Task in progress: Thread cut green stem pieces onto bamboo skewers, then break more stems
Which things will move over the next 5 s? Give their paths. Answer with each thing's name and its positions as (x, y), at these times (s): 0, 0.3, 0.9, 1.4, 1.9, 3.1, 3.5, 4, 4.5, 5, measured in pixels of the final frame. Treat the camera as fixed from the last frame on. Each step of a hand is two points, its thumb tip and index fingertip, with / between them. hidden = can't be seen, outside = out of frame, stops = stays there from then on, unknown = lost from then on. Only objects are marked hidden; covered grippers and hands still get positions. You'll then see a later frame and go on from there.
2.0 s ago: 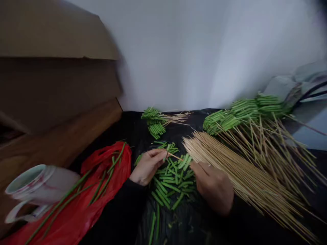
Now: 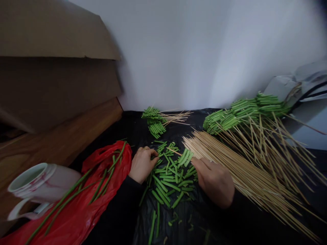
bamboo skewer with green stem pieces: (186, 158) (186, 158) (185, 160) (185, 160) (185, 160) (184, 161) (183, 162) (189, 152) stops
cut green stem piece: (183, 157) (183, 157) (182, 158) (182, 158) (182, 159) (183, 161) (182, 161) (188, 150) stops
cut green stem piece: hidden (160, 155) (163, 148) (164, 148) (167, 149) (180, 160) (179, 160) (186, 149) stops
left hand: (158, 157)/(158, 157) (160, 155)/(161, 155) (163, 150)/(164, 147) (163, 150)/(164, 147) (167, 151)/(166, 149) (176, 157)/(176, 158) (179, 160)/(179, 161) (173, 168)/(178, 167) (174, 169)/(178, 167) (168, 154)/(166, 151)
right hand: (197, 165)/(191, 162) (197, 166)/(192, 162) (196, 168)/(190, 162) (197, 167)/(190, 163) (195, 168)/(190, 163) (194, 169)/(189, 165) (193, 170)/(188, 167) (202, 160)/(196, 156) stops

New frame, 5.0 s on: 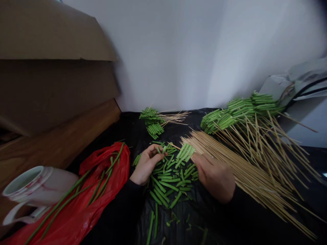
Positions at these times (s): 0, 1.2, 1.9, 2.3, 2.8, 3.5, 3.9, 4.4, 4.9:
bamboo skewer with green stem pieces: (186, 152) (182, 157) (182, 158) (182, 159) (182, 158) (182, 159) stops
cut green stem piece: (184, 152) (181, 157) (180, 158) (180, 158) (181, 157) (181, 158) stops
cut green stem piece: (182, 150) (178, 155) (177, 156) (178, 157) (178, 156) (178, 157) stops
cut green stem piece: (159, 150) (162, 147) (163, 148) (165, 148) (157, 143) (164, 147) (167, 148) (169, 150) (173, 154)
left hand: (166, 155)/(164, 151) (162, 150)/(164, 145) (164, 151)/(164, 147) (166, 151)/(166, 148) (160, 147)/(158, 144) (165, 150)/(167, 148) (167, 151)/(169, 151) (169, 155)/(171, 154) (173, 157)/(174, 157)
right hand: (199, 161)/(192, 156) (194, 165)/(189, 161) (193, 167)/(189, 166) (193, 166)/(188, 164) stops

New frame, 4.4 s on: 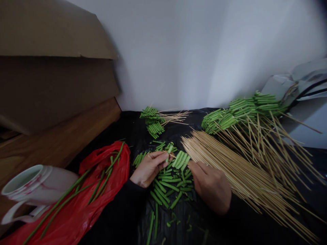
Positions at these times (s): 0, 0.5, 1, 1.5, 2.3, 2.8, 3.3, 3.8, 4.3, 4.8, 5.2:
bamboo skewer with green stem pieces: (181, 161) (181, 160) (189, 149) (188, 149) (181, 157) (182, 157) (181, 158) (181, 159) (181, 160) (180, 160) (187, 150)
cut green stem piece: (170, 150) (174, 154) (182, 145) (182, 146) (175, 154) (175, 154) (175, 155) (175, 156) (174, 156) hidden hidden
cut green stem piece: hidden hidden hidden (169, 158) (162, 146) (163, 147) (165, 149) (165, 148) (168, 149) (172, 153) (179, 146)
left hand: (170, 155)/(172, 154) (174, 157)/(175, 157) (181, 171)/(184, 167) (171, 161)/(170, 160) (163, 148)/(163, 144) (164, 148)/(165, 145) (167, 150)/(168, 148) (167, 152)/(167, 150) (169, 153)/(169, 152) (173, 157)/(172, 157) (177, 177)/(173, 175)
right hand: (194, 170)/(188, 166) (195, 168)/(188, 165) (200, 158)/(195, 155) (201, 159)/(194, 156) (195, 167)/(189, 164) (195, 166)/(189, 164) (195, 167)/(189, 164) (195, 168)/(188, 164) (195, 168)/(189, 166) (193, 169)/(188, 169) (201, 161)/(195, 157)

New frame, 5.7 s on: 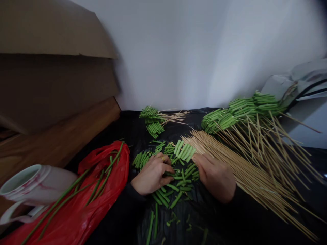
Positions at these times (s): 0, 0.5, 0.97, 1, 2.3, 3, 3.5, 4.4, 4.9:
bamboo skewer with green stem pieces: (185, 151) (186, 150) (186, 149) (186, 149) (180, 157) (179, 158) (179, 159) (179, 160) (186, 149)
cut green stem piece: (177, 147) (178, 146) (178, 145) (178, 145) (172, 153) (172, 154) (172, 155) hidden hidden
cut green stem piece: hidden (168, 174) (174, 166) (173, 164) (162, 149) (164, 149) (165, 147) (170, 152) (177, 143)
left hand: (175, 179)/(174, 177) (173, 179)/(174, 177) (174, 169)/(176, 169) (173, 166)/(175, 166) (162, 149)/(164, 146) (164, 149)/(164, 147) (166, 152)/(166, 152) (171, 156)/(169, 155) (168, 161)/(167, 161)
right hand: (199, 161)/(194, 159) (200, 160)/(195, 158) (200, 160)/(194, 157) (200, 160)/(194, 157) (196, 167)/(188, 163) (194, 168)/(189, 167) (193, 170)/(187, 166) (194, 170)/(187, 167) (202, 161)/(195, 156)

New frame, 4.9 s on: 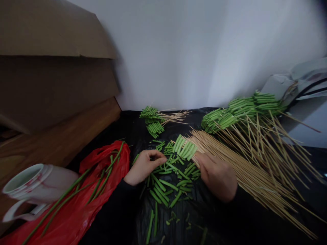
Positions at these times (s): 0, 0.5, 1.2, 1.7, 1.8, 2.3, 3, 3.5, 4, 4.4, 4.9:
bamboo skewer with green stem pieces: (185, 148) (184, 149) (181, 153) (178, 156) (178, 156) (178, 157) (178, 158) (177, 158) (175, 155) (167, 149) (151, 123)
cut green stem piece: (177, 143) (176, 144) (171, 148) (169, 151) (169, 151) (169, 153) (169, 153) hidden hidden hidden hidden
cut green stem piece: hidden (170, 166) (162, 148) (161, 149) (161, 149) (163, 150) (165, 150) (167, 151) (164, 149) (154, 142) (135, 124)
left hand: (167, 160)/(167, 161) (172, 169)/(177, 165) (162, 149)/(163, 146) (162, 149)/(163, 146) (162, 149)/(163, 146) (164, 151)/(164, 148) (166, 152)/(165, 151) (167, 154)/(166, 152) (169, 156)/(168, 154) (157, 146)/(156, 147) (141, 129)/(138, 128)
right hand: (201, 160)/(194, 156) (200, 160)/(194, 157) (197, 165)/(190, 161) (194, 166)/(189, 164) (194, 166)/(189, 165) (194, 168)/(189, 168) (194, 169)/(188, 168) (194, 168)/(188, 166) (193, 166)/(188, 163) (198, 160)/(192, 155) (197, 162)/(187, 151)

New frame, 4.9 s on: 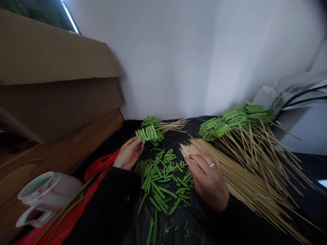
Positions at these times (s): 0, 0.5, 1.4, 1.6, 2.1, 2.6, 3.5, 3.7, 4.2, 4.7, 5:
bamboo skewer with green stem pieces: (152, 133) (152, 119) (151, 116) (155, 111) (159, 115) stops
left hand: (143, 138)/(140, 138) (147, 118)/(142, 118) (147, 109)/(149, 110) (151, 112)/(154, 113) (153, 114)/(155, 113) (156, 145)/(157, 140) (153, 147)/(154, 144) stops
right hand: (194, 169)/(185, 159) (190, 173)/(182, 162) (194, 166)/(185, 158) (193, 166)/(184, 158) (199, 161)/(190, 153) (218, 147)/(215, 149) (216, 155)/(218, 158) (216, 154)/(218, 157) (219, 154)/(220, 157) stops

